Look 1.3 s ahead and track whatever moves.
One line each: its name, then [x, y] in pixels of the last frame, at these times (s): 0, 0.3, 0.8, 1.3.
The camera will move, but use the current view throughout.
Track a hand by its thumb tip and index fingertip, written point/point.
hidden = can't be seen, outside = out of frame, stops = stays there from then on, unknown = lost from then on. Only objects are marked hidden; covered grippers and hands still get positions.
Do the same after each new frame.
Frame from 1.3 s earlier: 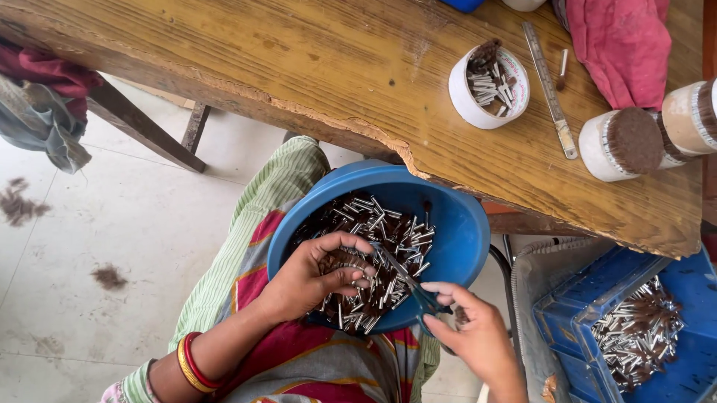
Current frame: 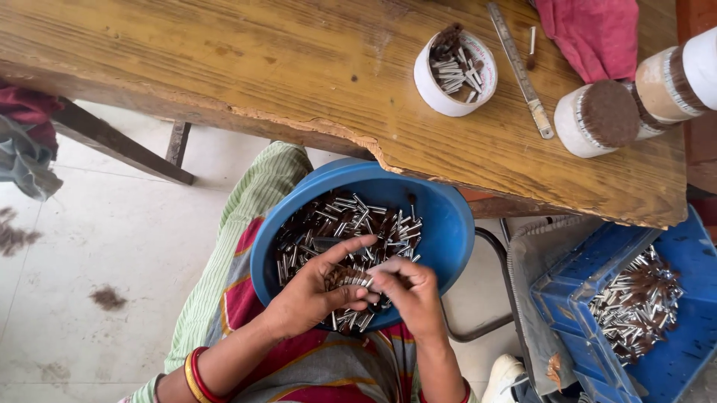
left hand: [362, 290]/[372, 238] [361, 291]/[372, 239] [361, 291]/[371, 239] [354, 269]/[361, 249]

